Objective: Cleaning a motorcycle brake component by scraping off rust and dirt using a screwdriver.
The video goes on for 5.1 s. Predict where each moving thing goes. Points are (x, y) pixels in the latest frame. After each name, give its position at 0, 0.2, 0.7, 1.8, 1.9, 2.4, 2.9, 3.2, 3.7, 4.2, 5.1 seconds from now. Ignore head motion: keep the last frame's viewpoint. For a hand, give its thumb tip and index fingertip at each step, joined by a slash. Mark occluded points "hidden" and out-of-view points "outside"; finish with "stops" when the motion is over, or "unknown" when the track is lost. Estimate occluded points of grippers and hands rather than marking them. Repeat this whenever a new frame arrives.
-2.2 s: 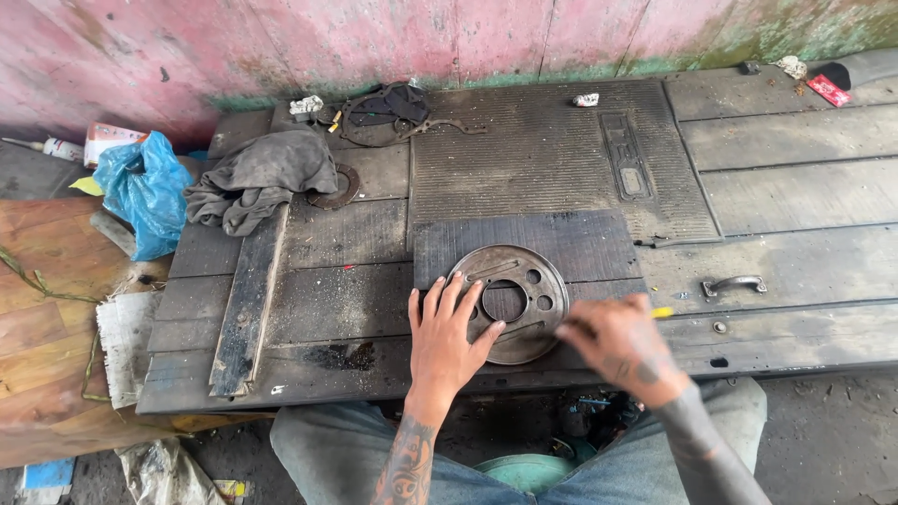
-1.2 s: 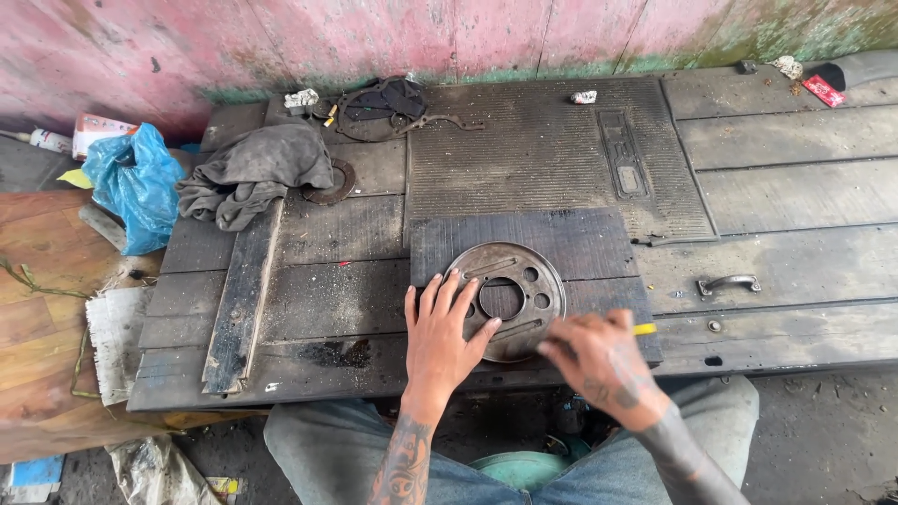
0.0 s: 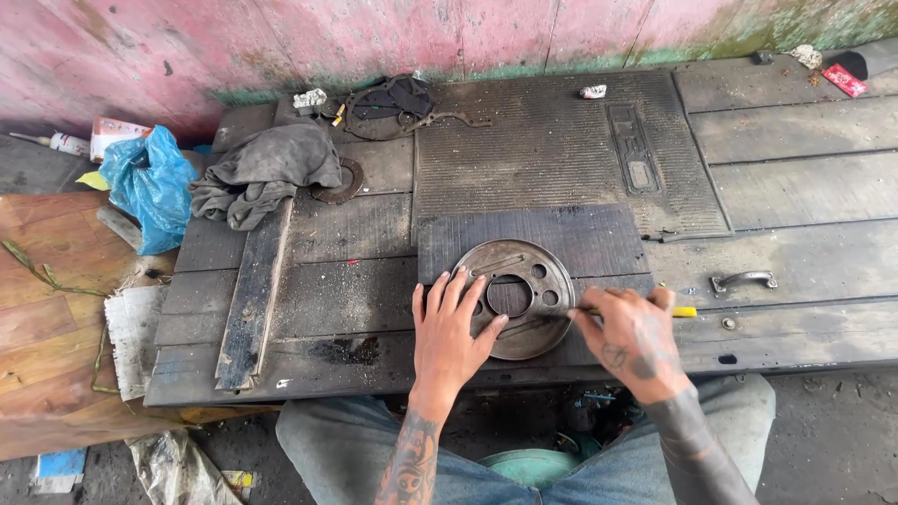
yellow-handled wire brush: (615, 311) (594, 326) (585, 338) (559, 259) (577, 246) (569, 248) (555, 254) (558, 254) (569, 258) (565, 265) (573, 239)
left hand: (506, 318)/(482, 279) (504, 315)/(483, 279) (488, 307)/(484, 280) (489, 309)/(487, 279) (488, 311)/(484, 281) (492, 311)/(466, 284) (493, 313)/(463, 278) stops
right hand: (576, 318)/(582, 314) (547, 336)/(548, 335) (537, 352)/(539, 347) (528, 270)/(532, 267) (540, 254)/(545, 254) (528, 256)/(537, 254) (519, 262)/(525, 259) (511, 250)/(528, 264) (529, 262)/(535, 259) (531, 272)/(534, 269) (539, 240)/(545, 240)

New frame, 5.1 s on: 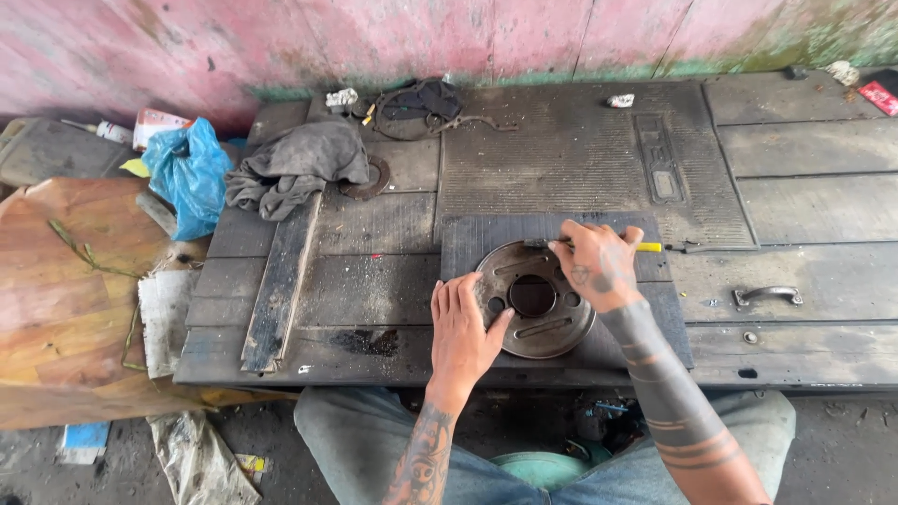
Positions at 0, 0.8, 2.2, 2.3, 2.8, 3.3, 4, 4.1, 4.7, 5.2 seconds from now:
round metal brake plate with holes: (533, 299) (531, 300) (531, 300) (531, 300) (531, 299) (531, 297) (535, 302) (536, 302) (540, 294) (558, 295)
yellow-handled wire brush: (595, 245) (560, 235) (540, 252) (544, 247) (551, 254) (603, 258) (643, 319) (620, 345) (625, 347) (649, 335)
left hand: (510, 315)/(481, 275) (510, 318)/(477, 275) (509, 316)/(463, 278) (510, 315)/(462, 276) (511, 319)/(462, 276) (504, 312)/(467, 274) (518, 297)/(476, 267) (519, 292)/(484, 263) (521, 285)/(491, 252) (542, 293)/(508, 254)
right hand: (560, 245)/(566, 245) (523, 248)/(531, 241) (506, 265)/(513, 260) (510, 259)/(519, 254) (513, 261)/(522, 256) (580, 265)/(578, 247) (616, 316)/(614, 306) (582, 340)/(585, 339) (596, 347)/(595, 343) (621, 335)/(612, 315)

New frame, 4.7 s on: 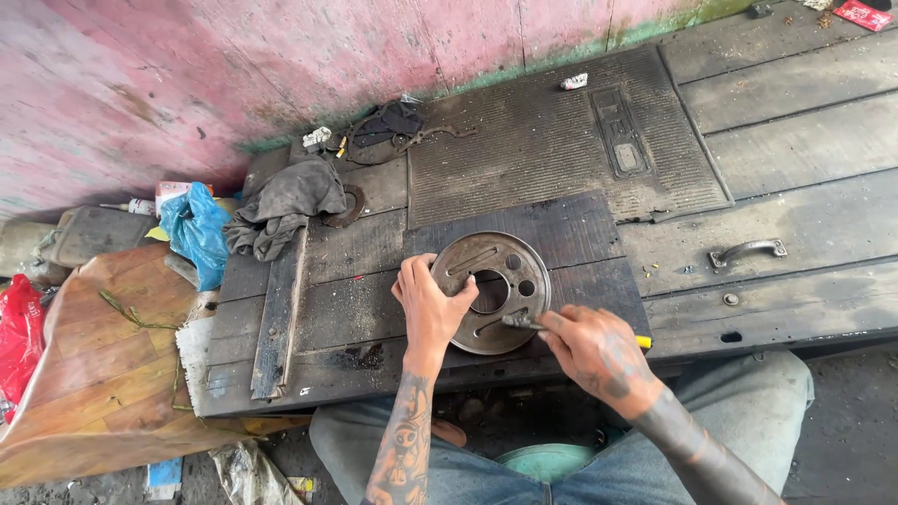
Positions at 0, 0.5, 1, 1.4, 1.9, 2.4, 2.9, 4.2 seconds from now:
round metal brake plate with holes: (490, 292) (485, 292) (495, 294) (474, 309) (488, 330) (488, 329) (494, 331) (484, 330)
yellow-handled wire brush: (575, 331) (585, 316) (605, 282) (654, 286) (579, 273) (605, 288) (533, 280) (514, 271)
left hand: (469, 286)/(436, 259) (472, 292)/(432, 261) (481, 295)/(441, 267) (483, 325)/(486, 327) (498, 385)/(498, 350) (506, 392)/(499, 347) (508, 393)/(501, 351) (504, 397)/(494, 352)
right hand: (546, 335)/(547, 331) (558, 320)/(548, 302) (559, 281)/(565, 289) (622, 288)/(626, 276) (548, 279)/(549, 274) (558, 298)/(564, 306) (504, 287)/(505, 281) (476, 294)/(484, 297)

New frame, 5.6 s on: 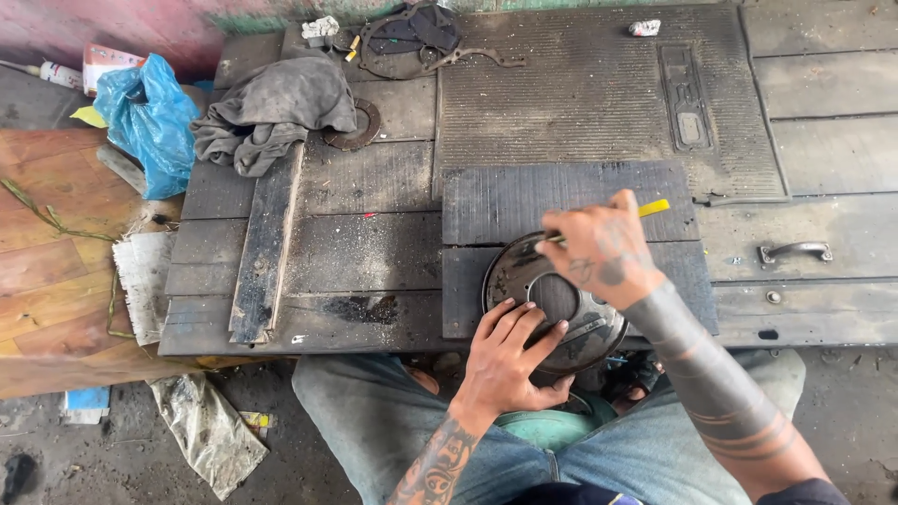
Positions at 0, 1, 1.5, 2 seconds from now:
yellow-handled wire brush: (596, 229) (606, 238) (624, 241) (641, 258)
right hand: (546, 252)/(554, 246) (547, 252)/(570, 262) (569, 247)/(580, 250) (592, 240)/(606, 250)

